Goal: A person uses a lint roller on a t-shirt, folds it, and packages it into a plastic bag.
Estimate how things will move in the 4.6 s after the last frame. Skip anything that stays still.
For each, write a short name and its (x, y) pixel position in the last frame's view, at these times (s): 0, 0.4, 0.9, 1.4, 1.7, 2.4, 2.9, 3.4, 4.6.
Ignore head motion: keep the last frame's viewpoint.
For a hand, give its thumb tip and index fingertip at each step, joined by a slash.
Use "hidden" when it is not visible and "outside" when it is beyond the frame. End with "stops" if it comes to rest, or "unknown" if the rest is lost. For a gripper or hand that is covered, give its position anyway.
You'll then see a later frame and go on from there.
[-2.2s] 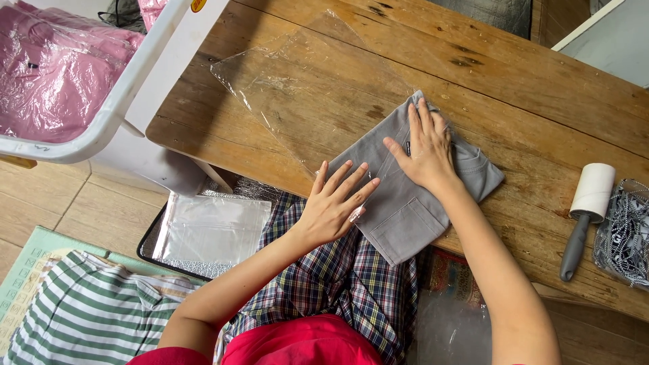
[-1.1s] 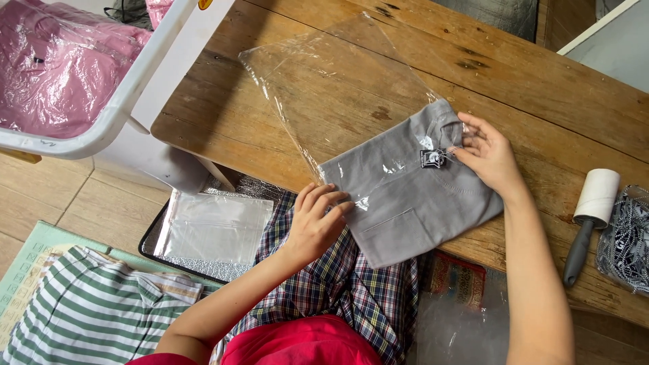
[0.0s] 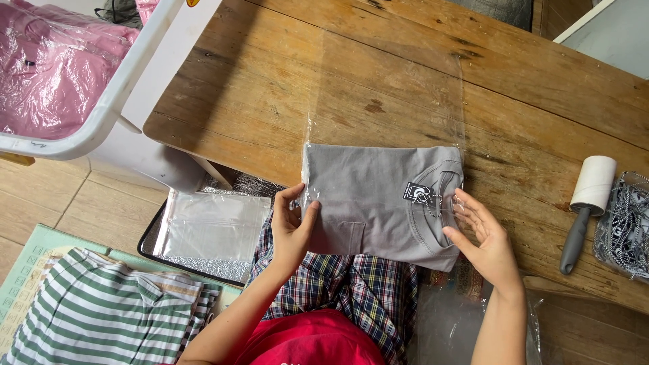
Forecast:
folded gray t-shirt: (381, 203) (386, 203) (388, 201) (391, 174) (396, 162) (401, 154) (403, 156) (407, 154) (406, 149)
clear plastic bag: (385, 117) (396, 125) (400, 124) (407, 103) (410, 91) (415, 92) (414, 94) (420, 95) (418, 99)
left hand: (315, 204)/(300, 186) (315, 204)/(292, 185) (314, 193)/(310, 186) (326, 130)/(315, 115) (327, 143)/(323, 111) (335, 133)/(328, 107) (339, 142)/(329, 101) (333, 149)/(331, 102) (339, 136)/(331, 112)
right hand: (442, 230)/(457, 189) (440, 221)/(458, 201) (411, 262)/(456, 206) (434, 193)/(453, 167) (440, 197)/(473, 164) (443, 178)/(475, 155) (443, 182)/(482, 156) (453, 175)/(480, 160) (453, 193)/(480, 166)

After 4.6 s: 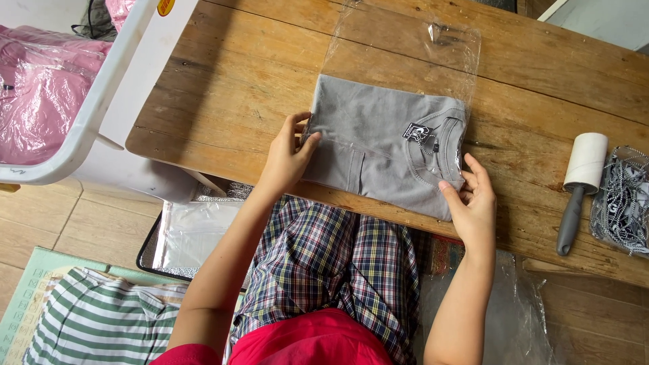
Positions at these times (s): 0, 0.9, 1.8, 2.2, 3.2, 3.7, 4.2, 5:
folded gray t-shirt: (385, 145) (395, 150) (392, 154) (396, 156) (478, 143) (478, 73) (458, 82) (397, 129)
clear plastic bag: (396, 91) (404, 99) (403, 106) (404, 108) (484, 117) (472, 81) (469, 85) (404, 175)
left hand: (319, 136)/(309, 111) (336, 141)/(316, 107) (296, 162)/(321, 142) (316, 160)/(330, 144) (353, 28)/(359, 25) (347, 11)/(352, 36) (335, 139)/(351, 130) (333, 87)/(313, 85)
right hand: (441, 184)/(467, 154) (434, 167)/(471, 151) (471, 209)/(475, 184) (460, 206)/(452, 182) (623, 143)/outside outside/(636, 78) (624, 133)/(620, 101) (453, 76)/(459, 78)

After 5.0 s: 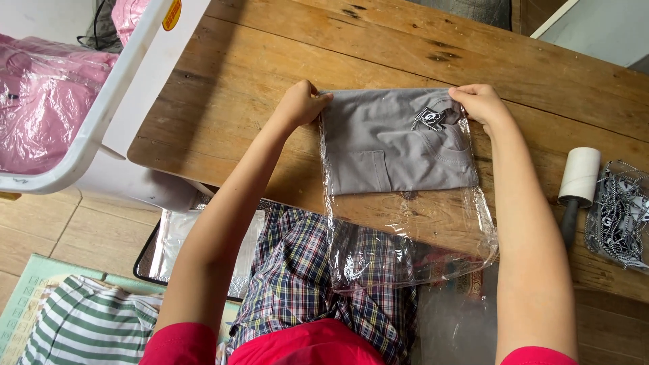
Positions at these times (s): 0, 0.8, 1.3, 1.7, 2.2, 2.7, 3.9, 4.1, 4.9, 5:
folded gray t-shirt: (398, 140) (464, 102) (391, 156) (351, 192) (363, 195) (365, 193) (387, 168) (407, 157) (417, 184) (417, 187)
clear plastic bag: (404, 185) (454, 130) (414, 162) (363, 172) (374, 172) (374, 173) (402, 136) (427, 125) (431, 158) (431, 161)
left hand: (336, 99)/(317, 97) (354, 65)/(350, 30) (344, 224)/(352, 206) (402, 266)/(409, 254) (360, 214)/(360, 183) (331, 156)/(316, 128) (317, 54)/(300, 41) (320, 51)/(301, 41) (321, 167)/(320, 102) (315, 167)/(322, 106)
right hand: (451, 90)/(456, 92) (631, 99)/(626, 84) (373, 67)/(363, 42) (345, 149)/(337, 109) (407, 188)/(430, 152) (425, 187)/(444, 165) (499, 166)/(515, 133) (537, 175)/(564, 145) (520, 215)/(567, 191) (516, 219)/(564, 193)

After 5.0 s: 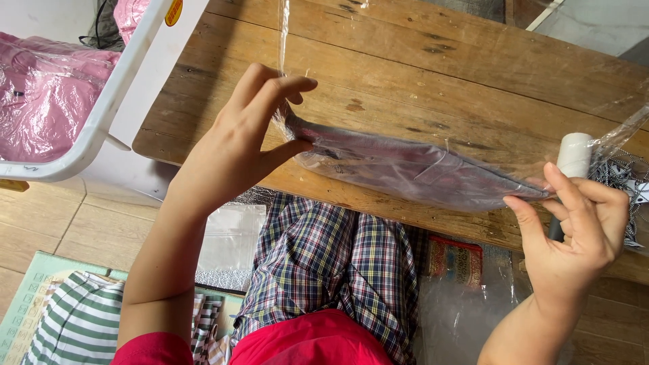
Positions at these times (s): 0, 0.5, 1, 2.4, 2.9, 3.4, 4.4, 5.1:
folded gray t-shirt: (408, 165) (406, 183) (419, 142) (388, 126) (387, 125) (387, 125) (384, 128) (373, 151)
clear plastic bag: (421, 140) (408, 168) (419, 142) (386, 126) (385, 125) (385, 125) (382, 128) (371, 150)
left hand: (308, 146)/(313, 84) (307, 145)/(299, 132) (345, 42)/(324, 2) (397, 97)/(366, 64) (397, 98)/(366, 65) (397, 99)/(366, 67) (396, 101)/(371, 63) (388, 119)/(381, 75)
right hand: (505, 198)/(550, 170) (506, 206)/(522, 188) (534, 106)/(548, 81) (406, 95)/(431, 78) (405, 96)/(430, 80) (405, 97)/(431, 81) (406, 101)/(432, 86) (408, 135)/(433, 127)

